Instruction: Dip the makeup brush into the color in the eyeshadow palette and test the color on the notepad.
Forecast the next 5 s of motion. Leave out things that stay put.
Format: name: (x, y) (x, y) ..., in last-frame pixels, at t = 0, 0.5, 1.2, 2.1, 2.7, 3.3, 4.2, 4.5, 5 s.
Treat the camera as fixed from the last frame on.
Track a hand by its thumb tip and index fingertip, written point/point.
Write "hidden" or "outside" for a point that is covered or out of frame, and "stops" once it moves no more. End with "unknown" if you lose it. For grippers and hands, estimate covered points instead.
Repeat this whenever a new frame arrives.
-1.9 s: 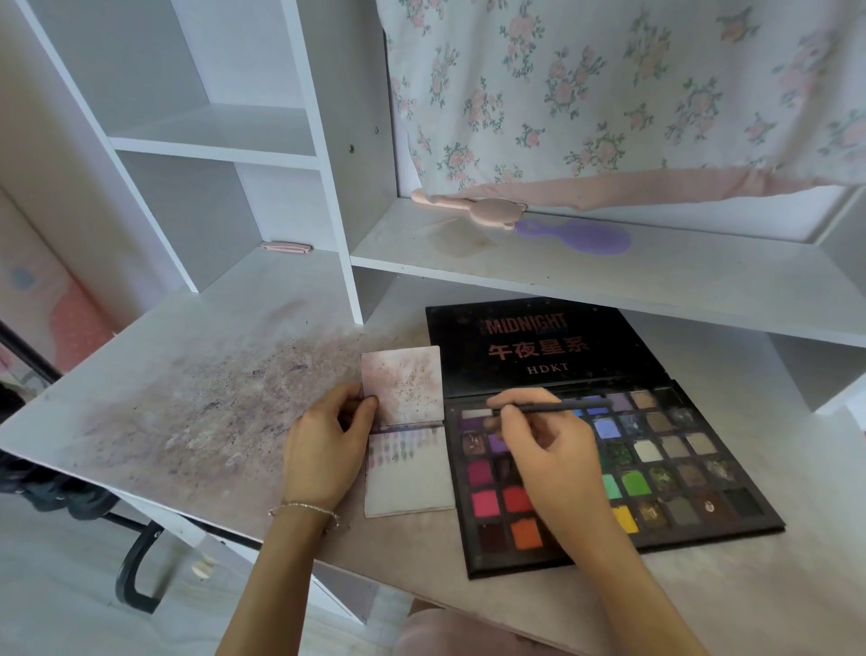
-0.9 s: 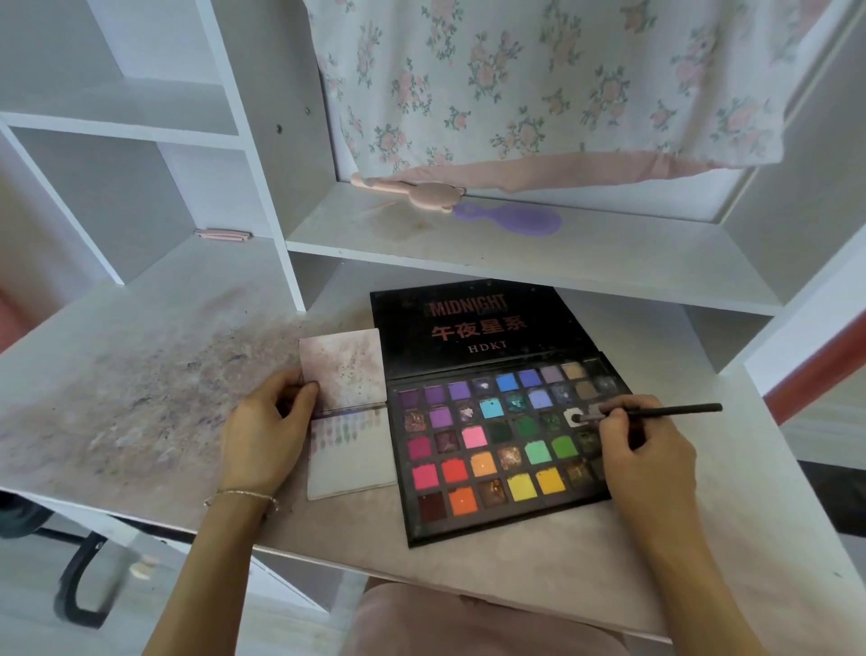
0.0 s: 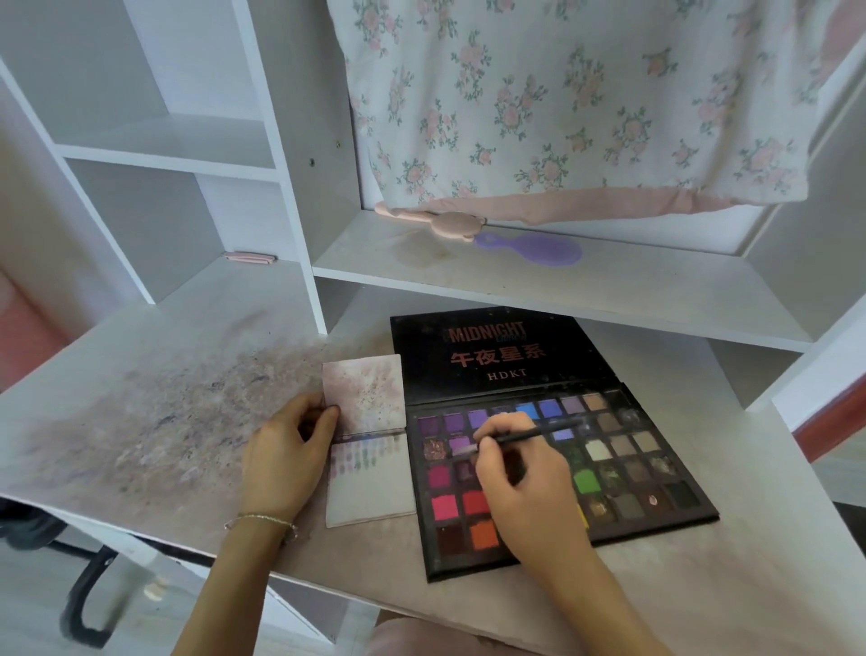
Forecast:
black-handled makeup brush: (517, 436) (438, 446) (432, 447) (654, 443) (695, 456) (702, 459) (456, 437) (440, 444) (438, 446)
right hand: (477, 440)/(469, 449) (407, 447)/(401, 451) (400, 449)/(396, 449) (605, 425)/(605, 421) (647, 443)/(643, 440) (650, 446)/(648, 444) (422, 437)/(413, 442) (414, 442)/(410, 449) (410, 446)/(406, 449)

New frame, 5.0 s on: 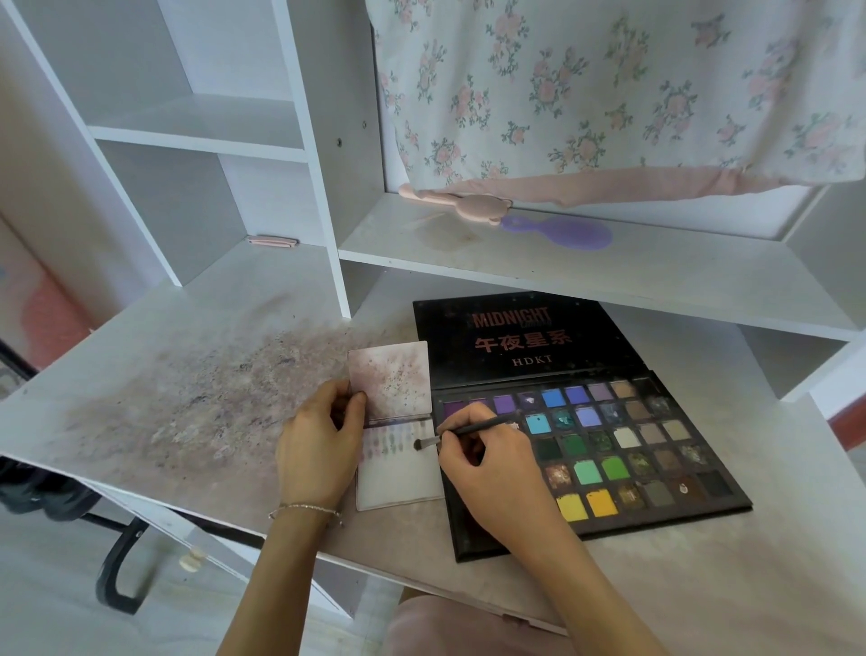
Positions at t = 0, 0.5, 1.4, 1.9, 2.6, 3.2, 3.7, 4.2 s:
black-handled makeup brush: (467, 430) (466, 431) (557, 414) (733, 442) (763, 447) (672, 446) (488, 431) (475, 441)
right hand: (439, 429)/(435, 432) (439, 431)/(437, 434) (519, 409)/(506, 412) (683, 425)/(676, 420) (711, 432)/(706, 425) (619, 437)/(615, 432) (453, 432)/(452, 441) (443, 440)/(438, 438)

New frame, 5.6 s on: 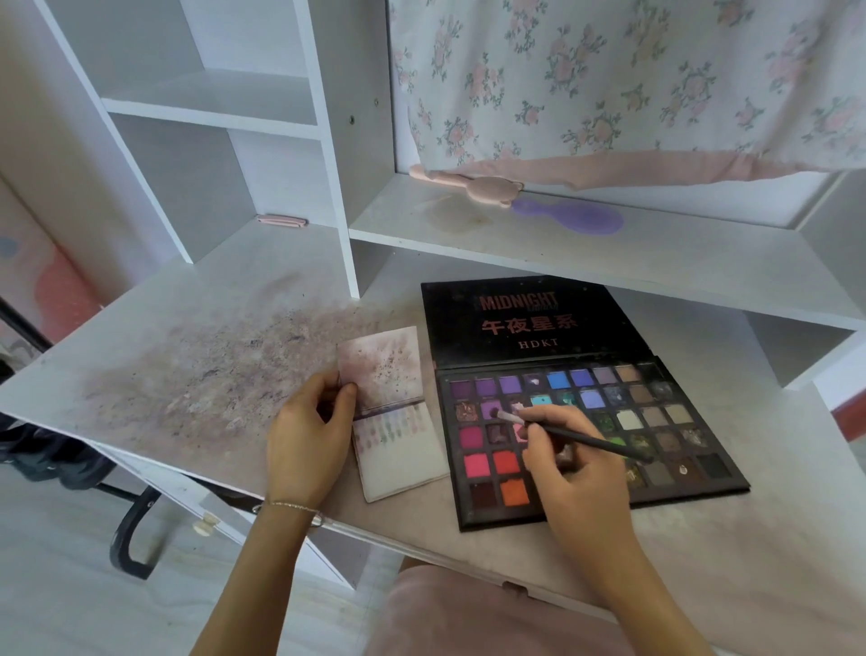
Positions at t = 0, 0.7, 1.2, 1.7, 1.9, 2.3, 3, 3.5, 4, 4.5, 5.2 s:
black-handled makeup brush: (571, 436) (553, 445) (541, 446) (549, 444) (510, 430) (430, 442) (421, 452) (420, 453) (419, 452) (538, 433) (578, 451)
left hand: (350, 384)/(355, 382) (347, 404)/(352, 399) (348, 400)/(351, 386) (344, 413)/(346, 385) (356, 430)/(340, 390) (374, 501)/(361, 440) (376, 498)/(362, 443) (374, 499)/(361, 444) (375, 500)/(362, 446) (360, 475)/(358, 439) (347, 395)/(352, 392)
right hand: (521, 427)/(509, 419) (510, 451)/(499, 459) (497, 452)/(489, 465) (506, 453)/(491, 459) (466, 437)/(455, 442) (398, 456)/(385, 452) (389, 467)/(378, 468) (386, 466)/(375, 471) (387, 465)/(374, 468) (498, 426)/(475, 416) (529, 448)/(524, 458)

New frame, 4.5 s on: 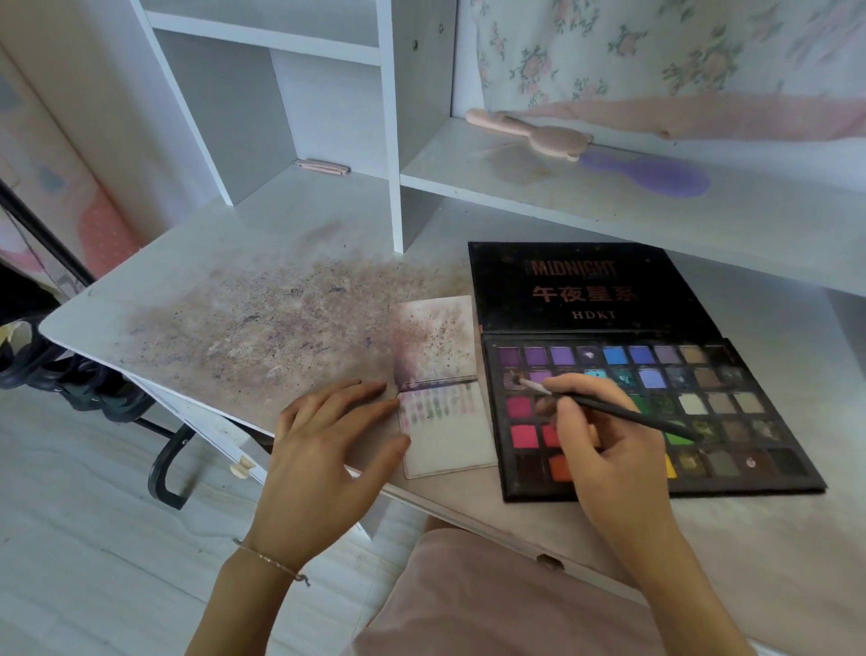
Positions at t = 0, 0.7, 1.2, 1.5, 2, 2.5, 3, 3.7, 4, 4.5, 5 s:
black-handled makeup brush: (606, 408) (645, 431) (646, 431) (634, 414) (499, 401) (489, 406) (488, 410) (488, 406) (496, 401) (619, 400) (709, 434)
left hand: (406, 434)/(401, 398) (390, 352)/(395, 349) (391, 355)/(395, 350) (393, 353)/(396, 347) stops
right hand: (559, 397)/(537, 385) (585, 424)/(583, 434) (584, 429)/(587, 437) (572, 409)/(575, 411) (468, 402)/(465, 403) (458, 408)/(455, 413) (459, 413)/(455, 417) (459, 410)/(454, 415) (462, 399)/(454, 402) (569, 392)/(559, 383) (657, 422)/(643, 424)

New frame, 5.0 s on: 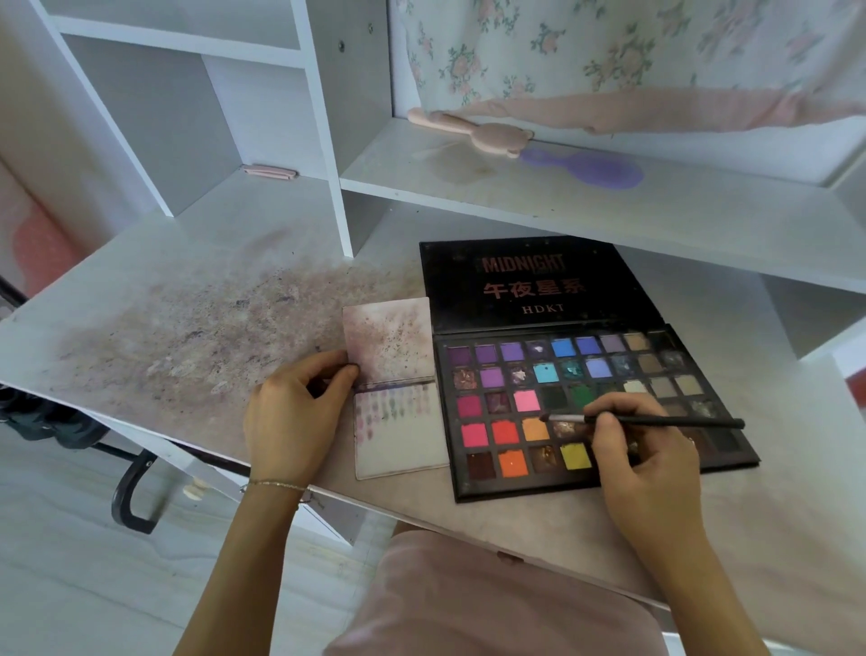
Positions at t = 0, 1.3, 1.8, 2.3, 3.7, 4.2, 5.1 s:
black-handled makeup brush: (643, 421) (622, 420) (453, 402) (441, 408) (494, 399) (657, 403) (645, 419)
right hand: (596, 412)/(582, 416) (573, 416)/(561, 417) (419, 409)/(409, 409) (411, 418)/(402, 417) (458, 400)/(437, 388) (600, 391)/(595, 393) (599, 416)/(585, 416)

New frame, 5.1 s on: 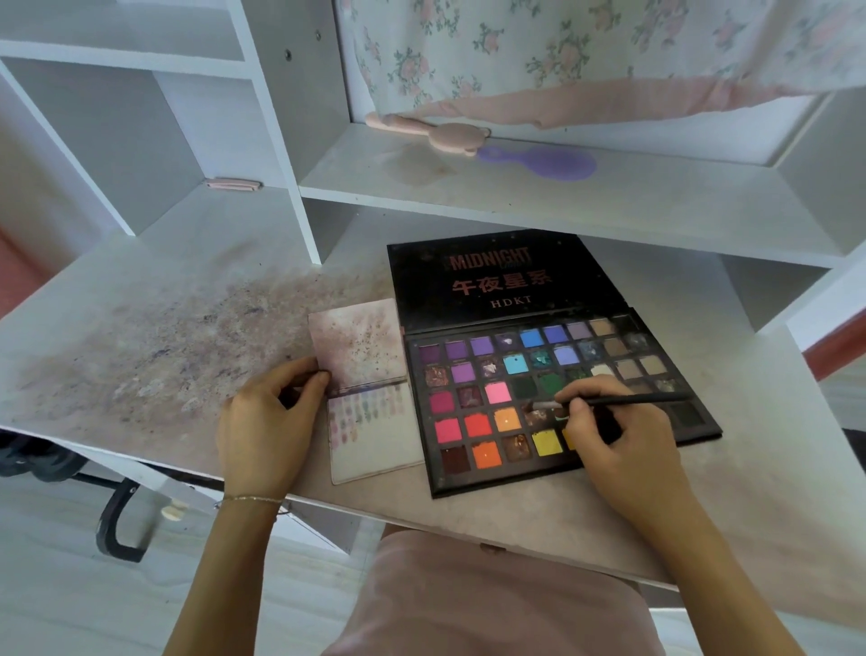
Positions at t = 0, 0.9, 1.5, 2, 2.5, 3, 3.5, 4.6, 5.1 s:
black-handled makeup brush: (609, 400) (503, 399) (424, 405) (422, 407) (424, 409) (425, 409) (515, 385) (646, 428) (589, 428)
right hand: (567, 401)/(552, 402) (462, 400)/(457, 408) (395, 410)/(385, 412) (393, 414)/(381, 415) (395, 416)/(383, 419) (394, 416)/(382, 418) (484, 378)/(458, 372) (595, 419)/(595, 419) (535, 417)/(534, 418)

